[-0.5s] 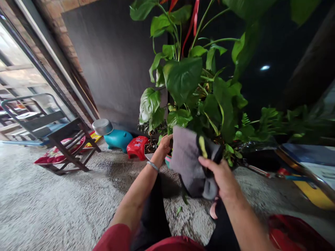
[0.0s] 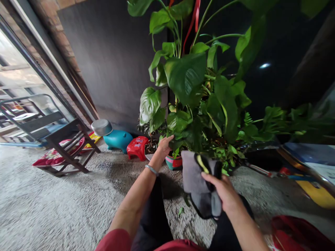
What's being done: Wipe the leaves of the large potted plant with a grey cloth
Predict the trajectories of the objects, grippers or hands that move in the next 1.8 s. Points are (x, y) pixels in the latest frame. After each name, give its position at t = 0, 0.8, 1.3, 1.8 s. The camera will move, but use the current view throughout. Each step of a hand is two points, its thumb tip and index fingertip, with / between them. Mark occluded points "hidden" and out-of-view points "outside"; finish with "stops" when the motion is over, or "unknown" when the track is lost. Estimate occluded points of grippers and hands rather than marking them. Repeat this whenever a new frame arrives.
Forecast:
grey cloth with black and yellow trim: (202, 181) (202, 157) (176, 159) (163, 150)
left hand: (174, 135)/(174, 136) (145, 126)/(149, 129) (161, 135)/(158, 135) unknown
right hand: (200, 169)/(203, 167) (206, 153)/(209, 149) (174, 149)/(179, 149) (169, 152)/(169, 145)

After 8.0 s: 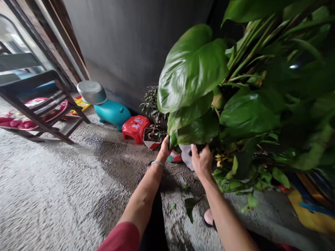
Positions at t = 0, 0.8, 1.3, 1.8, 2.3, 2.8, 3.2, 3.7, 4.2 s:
grey cloth with black and yellow trim: (187, 155) (223, 181) (257, 205) (240, 221) (310, 193) (315, 199) (306, 247) hidden hidden
left hand: (171, 133)/(175, 135) (169, 138)/(168, 137) (187, 169)/(187, 167) outside/(233, 217) (316, 223)/(267, 177) (327, 205)/(316, 174) (310, 235)/(314, 218) unknown

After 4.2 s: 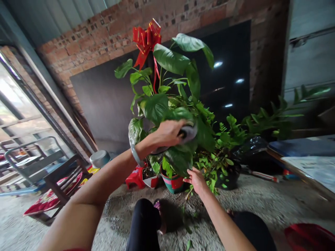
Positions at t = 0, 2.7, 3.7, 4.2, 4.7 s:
grey cloth with black and yellow trim: hidden (199, 152) (213, 145) (209, 167) (206, 166)
right hand: (184, 170)/(186, 169) (202, 160)/(208, 162) (200, 166)/(204, 167) (202, 167)/(206, 167) (204, 165)/(208, 164)

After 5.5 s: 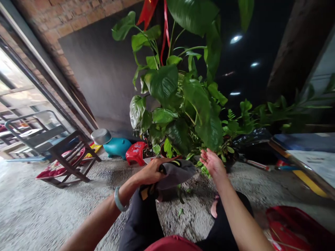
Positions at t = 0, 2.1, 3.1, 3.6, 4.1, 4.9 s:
grey cloth with black and yellow trim: hidden (187, 157) (184, 157) (185, 157) (208, 145) (203, 179)
right hand: (205, 153)/(207, 151) (190, 154)/(189, 156) unknown

